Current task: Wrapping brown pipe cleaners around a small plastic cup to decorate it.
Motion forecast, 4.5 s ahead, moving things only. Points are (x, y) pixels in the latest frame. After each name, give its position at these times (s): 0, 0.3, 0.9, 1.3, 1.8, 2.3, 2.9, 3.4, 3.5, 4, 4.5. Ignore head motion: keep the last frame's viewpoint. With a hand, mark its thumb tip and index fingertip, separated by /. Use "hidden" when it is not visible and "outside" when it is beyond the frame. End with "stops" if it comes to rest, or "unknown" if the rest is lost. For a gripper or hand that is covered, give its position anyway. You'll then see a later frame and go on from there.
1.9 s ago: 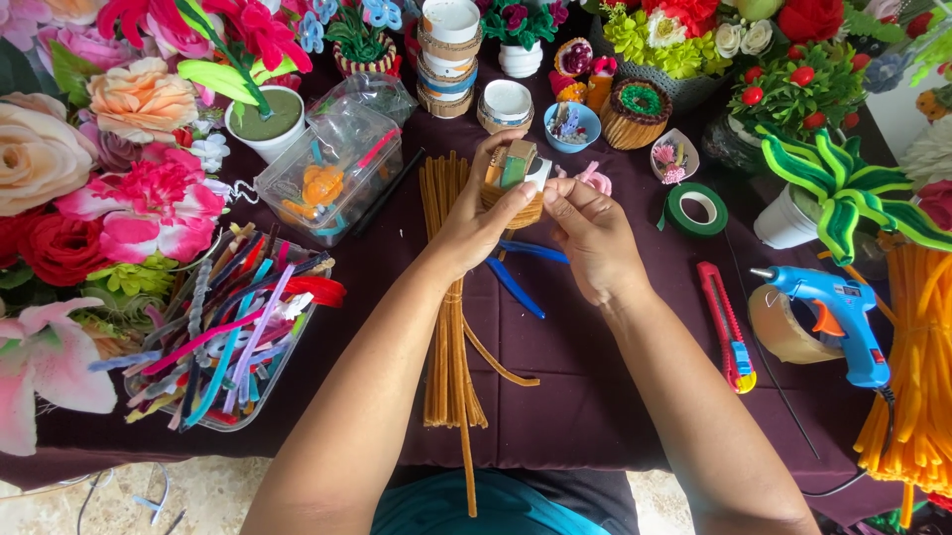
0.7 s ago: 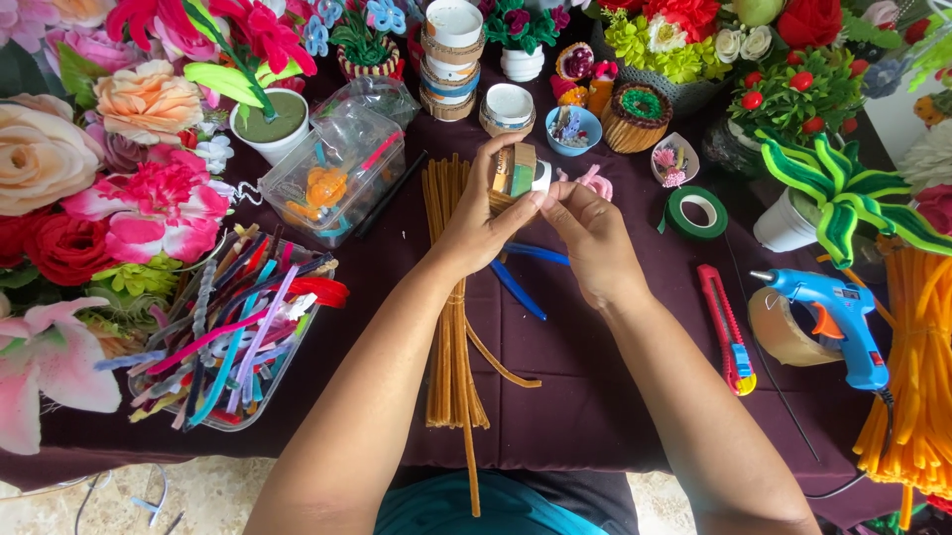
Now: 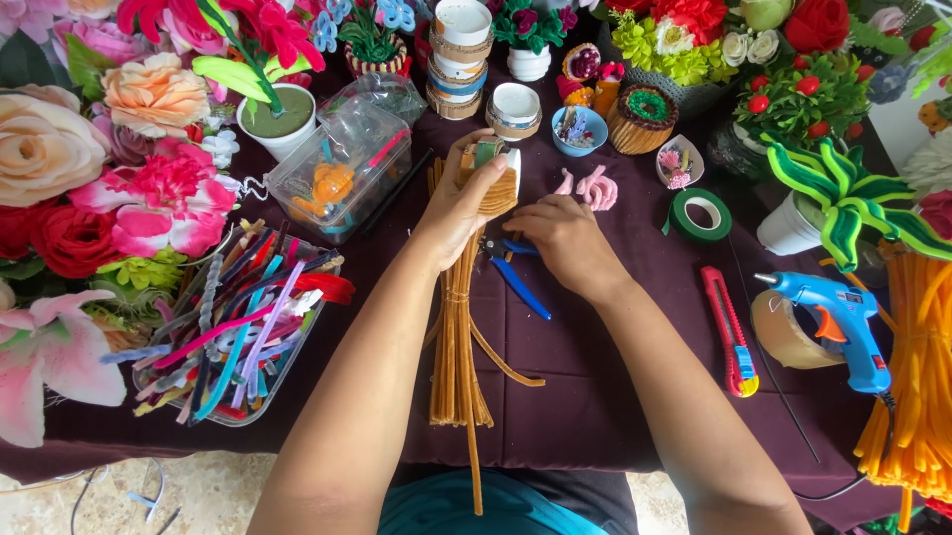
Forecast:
small cup wrapped in brown pipe cleaners: (491, 175) (491, 178) (507, 174) (515, 178) (514, 182) (512, 188) (524, 229) (526, 230) (526, 230) (524, 226) (526, 217)
short brown pipe cleaner: hidden hidden (553, 166) (545, 183) (541, 187) (538, 192) (547, 258) (545, 265) (546, 265) (541, 261) (539, 258)
left hand: (506, 162)/(493, 131) (513, 162)/(492, 132) (544, 201)/(512, 150) (549, 203)/(522, 151) (545, 188)/(522, 145) (542, 187)/(525, 152) (553, 246)/(553, 201) (557, 253)/(554, 201) (558, 256)/(556, 203) (547, 250)/(547, 195) (549, 254)/(547, 188)
right hand: (524, 227)/(512, 226) (528, 235)/(534, 231) (567, 187)/(570, 184) (542, 199)/(549, 195) (542, 205)/(546, 198) (533, 212)/(545, 191) (548, 220)/(540, 199) (546, 223)/(544, 212) stops

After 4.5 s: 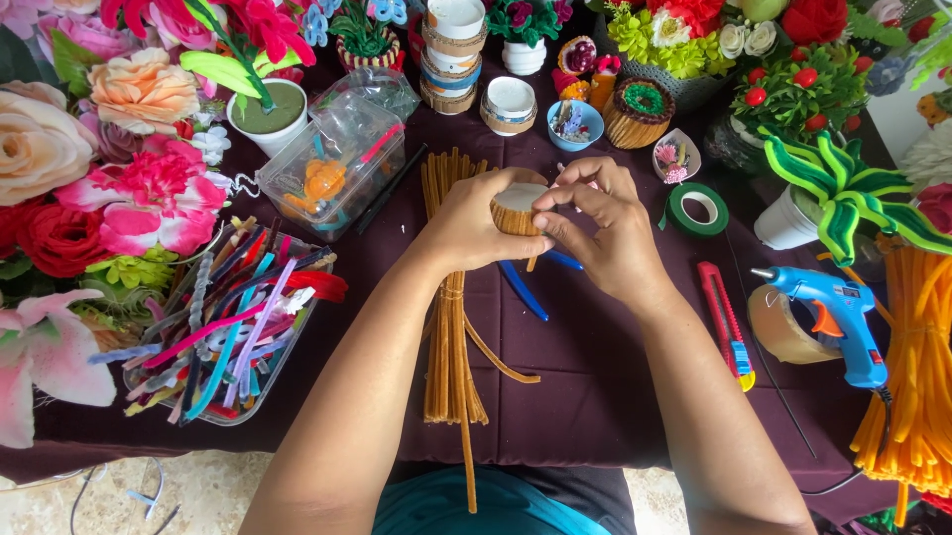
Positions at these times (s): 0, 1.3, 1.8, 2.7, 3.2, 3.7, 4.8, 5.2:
small cup wrapped in brown pipe cleaners: (521, 213) (507, 179) (515, 187) (511, 167) (522, 166) (521, 165) (527, 180) (529, 181)
short brown pipe cleaner: (534, 254) (526, 187) (533, 196) hidden hidden hidden hidden hidden
left hand: (545, 250)/(542, 182) (530, 175)/(520, 148) (533, 186)/(533, 154) (530, 178)/(511, 124) (554, 196)/(521, 127) (551, 195)/(512, 123) (531, 176)/(527, 132) (525, 168)/(535, 136)
right hand: (537, 218)/(542, 205) (538, 198)/(535, 197) (533, 199)/(539, 192) (554, 186)/(561, 181) (545, 188)/(543, 188) (554, 192)/(549, 189) (550, 189)/(544, 199) (529, 187)/(529, 198)

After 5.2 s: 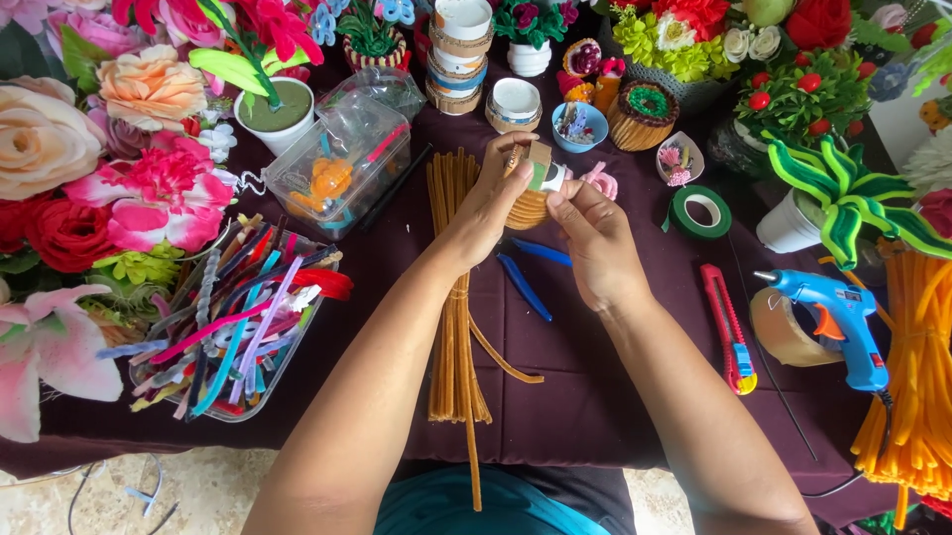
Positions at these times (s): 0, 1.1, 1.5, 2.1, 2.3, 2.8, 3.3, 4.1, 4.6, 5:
small cup wrapped in brown pipe cleaners: (534, 181) (497, 175) (493, 179) (495, 180) (497, 179) (511, 168) (506, 164) (500, 166) (509, 175) (515, 182)
long brown pipe cleaner: (472, 449) (472, 449) (469, 442) (620, 320) (776, 374) (566, 175) (641, 284) (554, 214) (593, 257) (596, 274)
left hand: (530, 169)/(541, 137) (492, 163)/(491, 136) (486, 168)/(489, 143) (484, 175)/(492, 145) (493, 172)/(493, 144) (514, 168)/(503, 134) (529, 170)/(508, 118) (529, 177)/(508, 128) (536, 194)/(524, 136) (543, 207)/(533, 136)
right hand: (534, 187)/(534, 198) (507, 245)/(512, 251) (466, 409)/(453, 410) (626, 320)/(627, 308) (913, 210)/(911, 234) (562, 171)/(556, 162) (544, 186)/(537, 179) (551, 178)/(540, 169) (520, 172)/(511, 167) (528, 188)/(515, 166)

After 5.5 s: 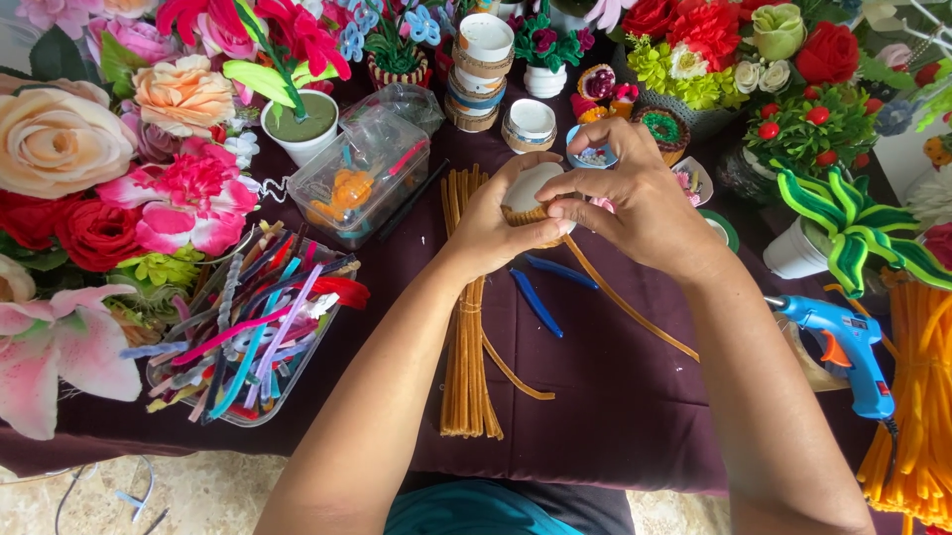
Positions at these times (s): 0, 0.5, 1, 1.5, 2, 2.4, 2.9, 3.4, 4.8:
small cup wrapped in brown pipe cleaners: (533, 198) (528, 191) (526, 182) (522, 192) (498, 178) (486, 173) (495, 175) (497, 177) (522, 189)
blue-handled wire cutters: (535, 281) (535, 281) (535, 281) (535, 281) (535, 281) (547, 249) (538, 220) (542, 226) (526, 283)
long brown pipe cleaner: (613, 297) (610, 283) (664, 262) (663, 280) (625, 175) (607, 142) (616, 176) (634, 174) (654, 256)
left hand: (563, 226)/(556, 160) (561, 229)/(550, 159) (528, 171)/(524, 146) (534, 195)/(528, 150) (503, 151)/(500, 152) (490, 142)/(484, 142) (513, 165)/(489, 139) (516, 172)/(496, 141) (540, 188)/(527, 145)
right hand: (546, 209)/(541, 193) (546, 209)/(548, 191) (550, 206)/(547, 197) (549, 208)/(544, 202) (516, 320)/(537, 258) (546, 272)/(558, 242) (536, 230)/(517, 232) (539, 226)/(523, 234) (565, 198)/(554, 193)

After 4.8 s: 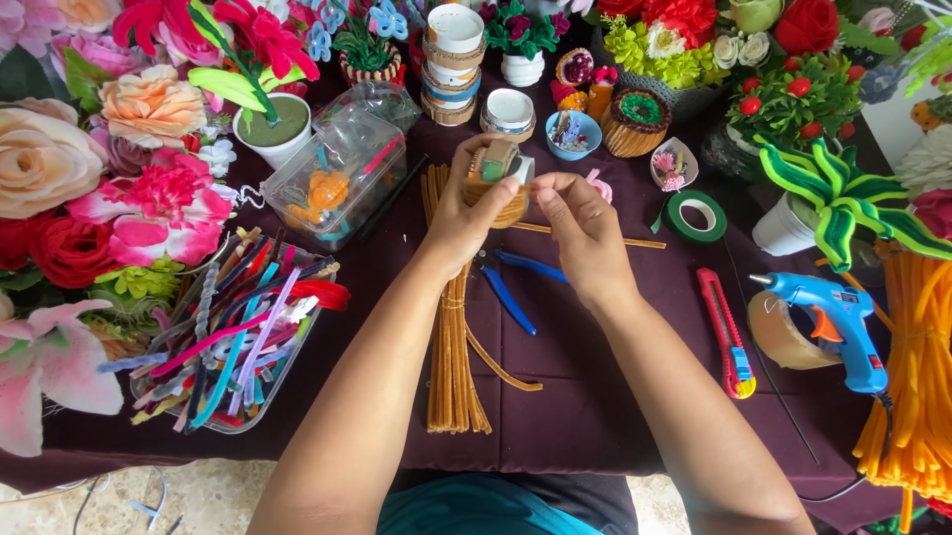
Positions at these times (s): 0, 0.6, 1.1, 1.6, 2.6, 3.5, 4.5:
long brown pipe cleaner: (628, 241) (628, 241) (628, 241) (628, 241) (562, 165) (529, 192) (569, 293)
left hand: (516, 180)/(502, 137) (532, 195)/(512, 139) (532, 193)/(503, 133) (539, 205)/(515, 137) (515, 180)/(480, 130) (528, 192)/(506, 144) (534, 214)/(531, 169)
right hand: (543, 188)/(533, 184) (543, 189)/(549, 195) (530, 198)/(532, 189) (530, 199)/(531, 196) (578, 183)/(574, 176) (531, 202)/(531, 195) (521, 193)/(511, 186)

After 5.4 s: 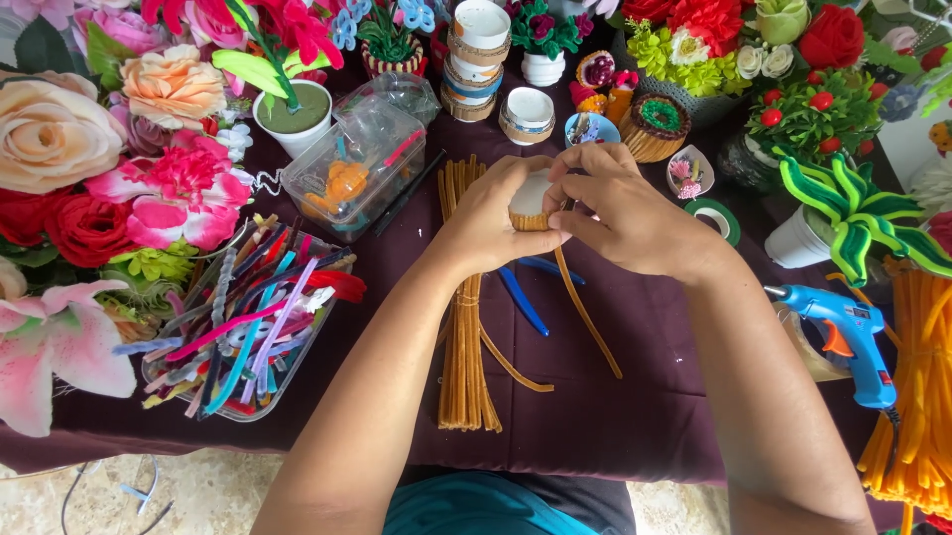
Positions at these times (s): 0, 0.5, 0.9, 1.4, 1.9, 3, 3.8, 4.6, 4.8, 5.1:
small cup wrapped in brown pipe cleaners: (535, 204) (512, 172) (517, 181) (484, 168) (468, 162) (495, 168) (462, 153) (533, 187) (530, 183) (532, 176)
blue-handled wire cutters: (524, 279) (524, 279) (524, 279) (524, 279) (520, 253) (537, 216) (517, 258) (531, 267) stops
long brown pipe cleaner: (582, 306) (545, 191) (553, 198) (593, 164) (569, 133) (598, 151) (551, 228) stops
left hand: (565, 244)/(554, 165) (529, 164)/(522, 139) (530, 175)/(529, 150) (498, 145)/(494, 143) (476, 132)/(467, 138) (517, 150)/(490, 131) (471, 132)/(448, 121) (551, 193)/(542, 150) (553, 190)/(535, 144) (563, 193)/(534, 132)
right hand: (551, 218)/(561, 222) (544, 195)/(544, 189) (550, 195)/(541, 190) (544, 222)/(566, 224) (526, 281)/(543, 250) (544, 207)/(518, 227) (510, 280)/(536, 243) (556, 199)/(555, 202) (561, 190)/(561, 200) (556, 196)/(553, 199)

